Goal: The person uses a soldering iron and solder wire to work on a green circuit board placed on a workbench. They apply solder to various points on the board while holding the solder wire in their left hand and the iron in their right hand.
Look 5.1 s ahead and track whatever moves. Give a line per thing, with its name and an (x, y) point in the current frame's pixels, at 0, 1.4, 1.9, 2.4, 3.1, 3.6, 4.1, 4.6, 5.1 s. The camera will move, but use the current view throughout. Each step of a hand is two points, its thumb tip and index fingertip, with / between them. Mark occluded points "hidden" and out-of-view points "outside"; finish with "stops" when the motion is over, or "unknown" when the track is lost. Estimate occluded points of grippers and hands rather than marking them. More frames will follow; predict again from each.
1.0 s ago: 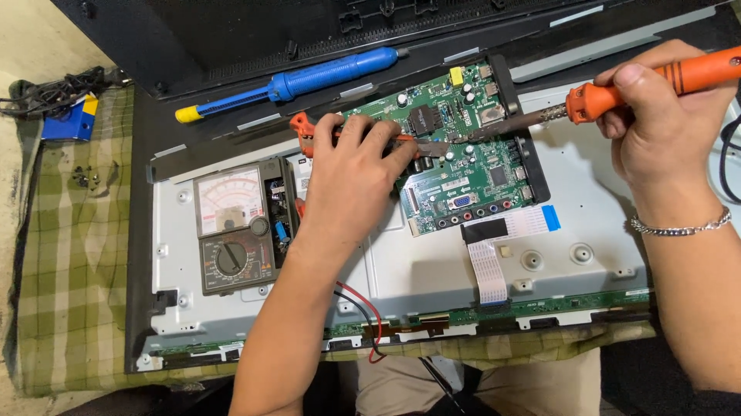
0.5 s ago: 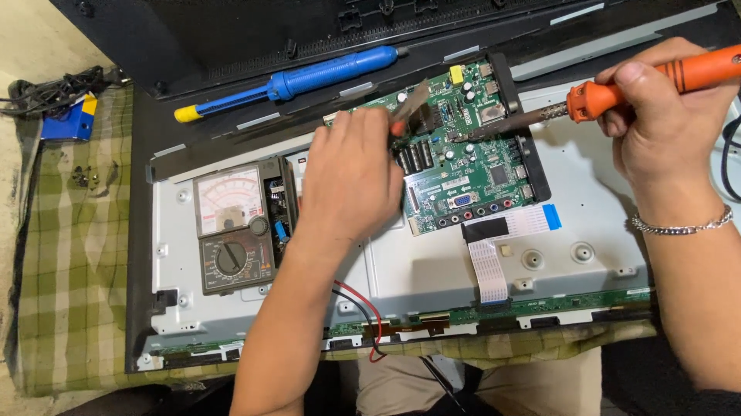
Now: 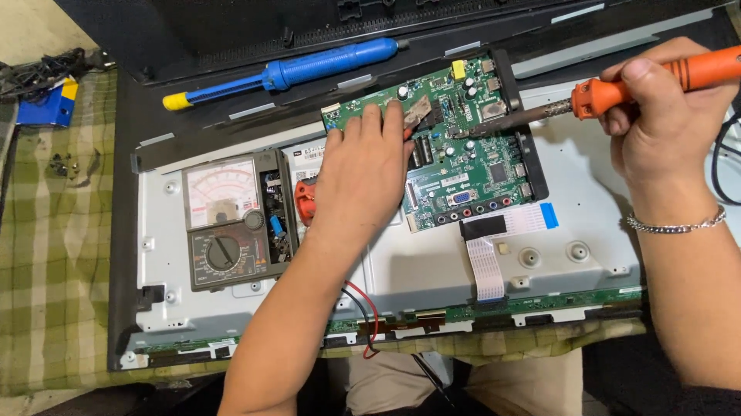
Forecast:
left hand: (409, 141)/(392, 104) (409, 144)/(393, 110) (407, 144)/(393, 111) (407, 143)/(391, 111) (405, 143)/(392, 110) (405, 143)/(392, 111) (404, 144)/(391, 111) (416, 141)/(407, 110) (432, 158)/(427, 136)

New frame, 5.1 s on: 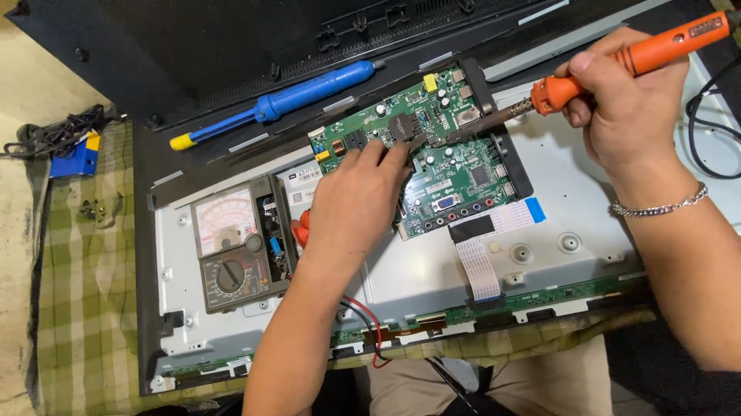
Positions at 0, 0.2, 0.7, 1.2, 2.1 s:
left hand: (405, 168)/(400, 148) (402, 172)/(400, 151) (387, 173)/(406, 155) stops

